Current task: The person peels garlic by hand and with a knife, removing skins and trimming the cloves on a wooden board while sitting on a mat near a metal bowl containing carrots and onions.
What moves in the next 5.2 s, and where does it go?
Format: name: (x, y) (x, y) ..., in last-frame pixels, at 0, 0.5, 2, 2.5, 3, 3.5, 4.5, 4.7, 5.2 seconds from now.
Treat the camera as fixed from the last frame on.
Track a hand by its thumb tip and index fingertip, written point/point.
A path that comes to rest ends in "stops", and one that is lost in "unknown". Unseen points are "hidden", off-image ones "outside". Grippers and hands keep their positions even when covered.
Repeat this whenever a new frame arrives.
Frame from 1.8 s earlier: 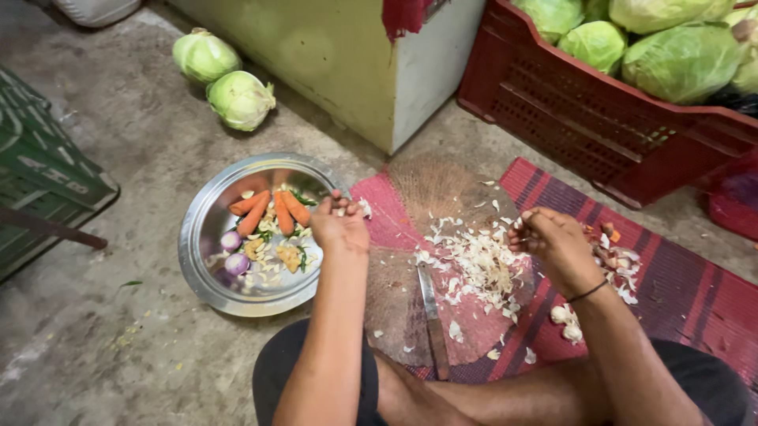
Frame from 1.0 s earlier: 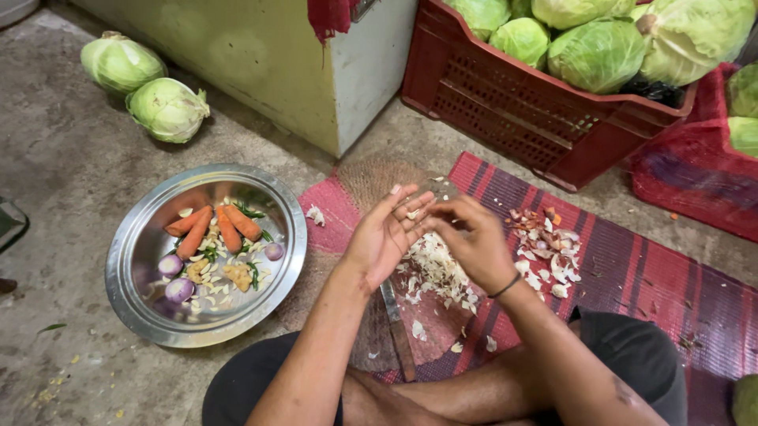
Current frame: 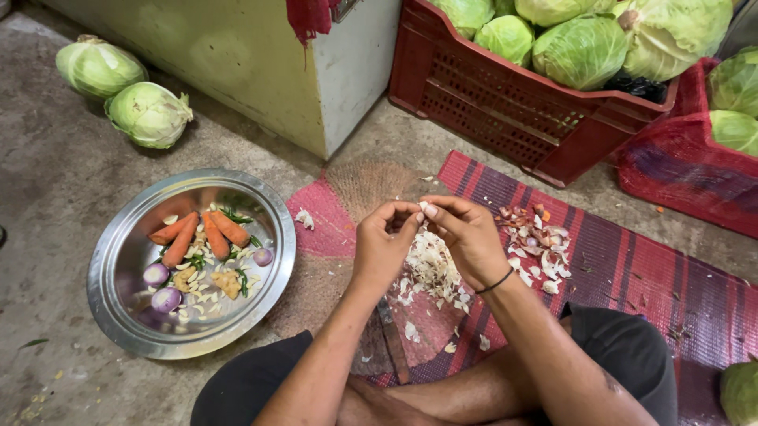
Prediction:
small garlic clove: (428, 209) (409, 227) (412, 234) (413, 212) (429, 198) (413, 199) (425, 199) (417, 195) (406, 200)
left hand: (420, 216)/(421, 211) (409, 241)/(411, 230) (410, 238)/(410, 224) (402, 210)/(411, 205) (420, 201)/(421, 185) (403, 197)/(412, 188) (410, 203)/(418, 192) (409, 196)/(413, 190) (398, 194)/(405, 189)
right hand: (433, 209)/(426, 200) (416, 229)/(414, 221) (425, 234)/(419, 224) (419, 220)/(422, 208) (434, 201)/(438, 185) (426, 198)/(422, 192) (433, 194)/(425, 199) (426, 196)/(420, 195) (410, 204)/(411, 207)

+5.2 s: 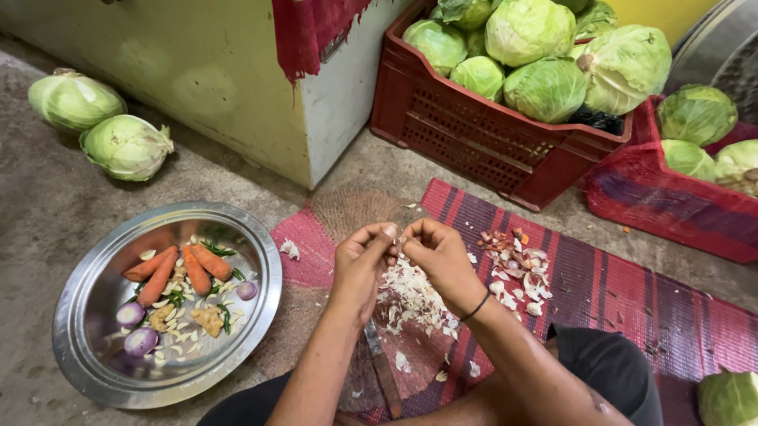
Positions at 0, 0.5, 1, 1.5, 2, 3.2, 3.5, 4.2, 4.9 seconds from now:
knife with brown handle: (379, 359) (379, 359) (379, 359) (379, 359) (379, 359) (379, 359) (379, 359) (379, 359) (382, 342)
small garlic clove: (398, 237) (389, 227) (399, 229) (400, 237) (401, 236) (404, 236) (391, 228) (397, 235) (353, 208)
left hand: (390, 231)/(395, 226) (382, 229)/(384, 218) (394, 232)/(395, 225) (387, 231)/(393, 232) (390, 229)/(395, 228) (400, 234)/(403, 229) (385, 225)/(388, 219) (390, 230)/(396, 225) (350, 214)/(345, 202)
right hand: (401, 240)/(402, 243) (410, 233)/(406, 238) (405, 235)/(406, 234) (404, 243)/(399, 240) (406, 237)/(399, 239) (408, 232)/(406, 235) (410, 228)/(406, 231) (406, 233)/(401, 236) (379, 358)/(387, 327)

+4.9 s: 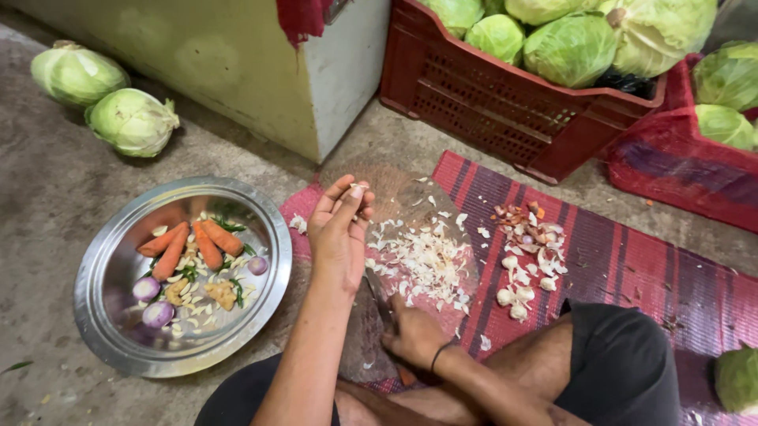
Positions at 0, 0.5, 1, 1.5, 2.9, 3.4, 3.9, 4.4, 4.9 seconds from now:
knife with brown handle: (388, 322) (416, 229) (416, 232) (425, 215) (433, 217) (416, 220) (409, 221) (400, 214) (400, 214)
small garlic clove: (358, 187) (394, 205) (405, 209) (406, 214) (389, 203) (388, 208) (380, 203) (373, 196) (368, 201)
left hand: (355, 193)/(350, 180) (387, 210)/(386, 200) (401, 211)/(400, 203) (402, 216)/(400, 210) (383, 208)/(387, 196) (387, 209)/(389, 194) (374, 210)/(373, 194) (370, 206)/(365, 190) (365, 208)/(362, 195)
right hand: (385, 337)/(394, 307) (416, 218)/(405, 237) (416, 208)/(414, 241) (411, 216)/(420, 235) (415, 223)/(407, 213) (407, 229)/(419, 230) (412, 237)/(401, 205) (401, 225)/(393, 206) (400, 228)/(389, 203)

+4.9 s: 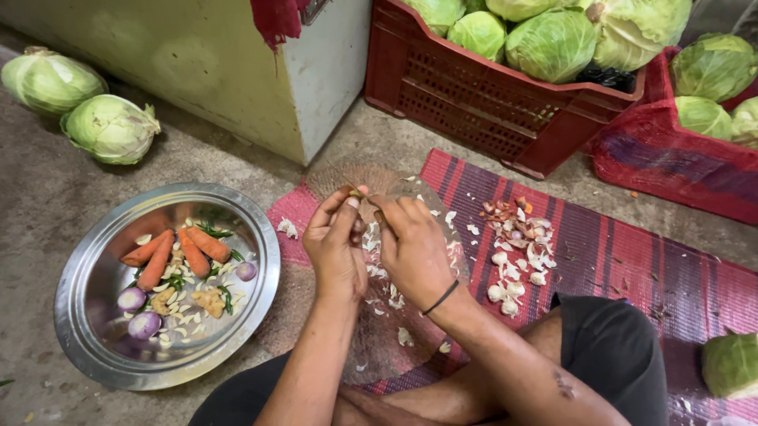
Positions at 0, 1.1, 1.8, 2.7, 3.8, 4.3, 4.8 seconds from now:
knife with brown handle: (381, 208) (382, 208) (386, 213) (418, 211) (431, 230) (469, 226) (448, 233)
small garlic clove: (355, 195) (360, 194) (360, 193) (371, 210) hidden hidden hidden
left hand: (352, 203)/(349, 189) (361, 204)/(356, 180) (358, 206)/(354, 181) (375, 218)/(363, 190) (344, 226)/(342, 197) (359, 220)/(358, 203) (398, 227)/(400, 221)
right hand: (387, 222)/(375, 197) (392, 225)/(385, 206) (384, 220)/(378, 207) (418, 220)/(418, 216) (424, 240)/(424, 221) (452, 234)/(451, 238) (450, 231)/(442, 248)

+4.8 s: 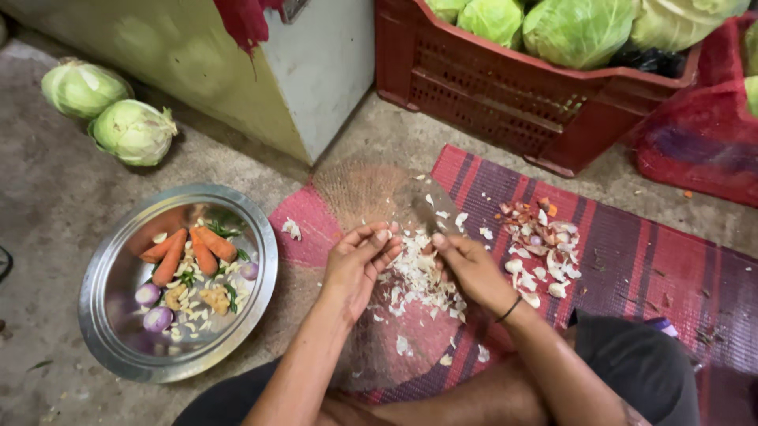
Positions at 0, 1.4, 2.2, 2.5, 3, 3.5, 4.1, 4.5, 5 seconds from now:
second garlic clove: (392, 234) (416, 243) (415, 247) (399, 236) (412, 245) (412, 252) (417, 248) (407, 244) (412, 248)
left hand: (379, 235)/(384, 228) (408, 250)/(410, 240) (409, 254)/(411, 242) (395, 240)/(394, 219) (407, 250)/(412, 238) (410, 255)/(412, 245) (411, 254)/(414, 242) (401, 249)/(405, 237) (407, 253)/(409, 244)
right hand: (437, 239)/(430, 257) (424, 245)/(428, 267) (425, 250)/(437, 276) (429, 248)/(433, 263) (422, 251)/(419, 242) (422, 257)/(417, 254) stops

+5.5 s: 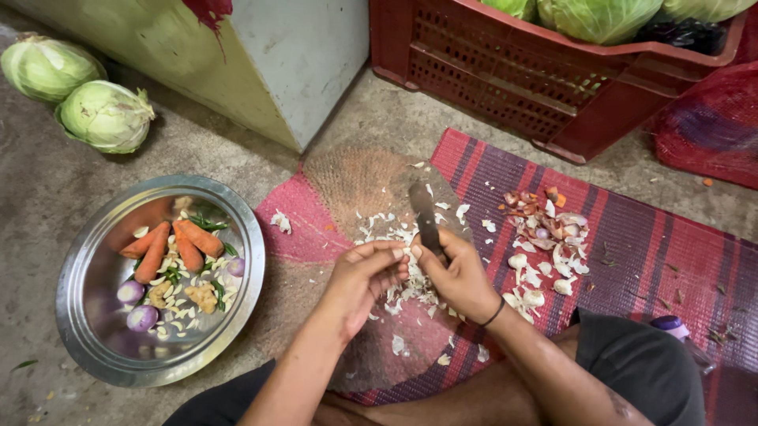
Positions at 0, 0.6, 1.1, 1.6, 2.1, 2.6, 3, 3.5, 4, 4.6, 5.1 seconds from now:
knife with brown handle: (432, 243) (433, 246) (430, 247) (430, 246) (434, 243) (429, 245) (426, 248) (429, 245) (427, 247) (450, 227) (431, 235)
second garlic clove: (407, 251) (414, 251) (409, 252) (409, 250) (412, 250) (405, 249) (406, 249) (405, 254) (405, 255) (374, 228) (383, 229)
left hand: (393, 252)/(403, 248) (410, 257)/(412, 246) (399, 252)/(406, 244) (402, 255)/(406, 243) (402, 255)/(406, 241) (399, 252)/(401, 234) (395, 253)/(396, 235) (406, 262)/(402, 234) (406, 260)/(399, 231) (364, 232)/(366, 220) (371, 234)/(377, 223)
right hand: (415, 252)/(415, 251) (417, 252)/(421, 257) (416, 248)/(412, 253) (416, 254)/(416, 254) (416, 255)/(421, 254) (416, 257)/(415, 254) (417, 250)/(412, 253) (413, 261)/(419, 259) (412, 262)/(415, 259) (431, 229)/(429, 224) (419, 235)/(422, 253)

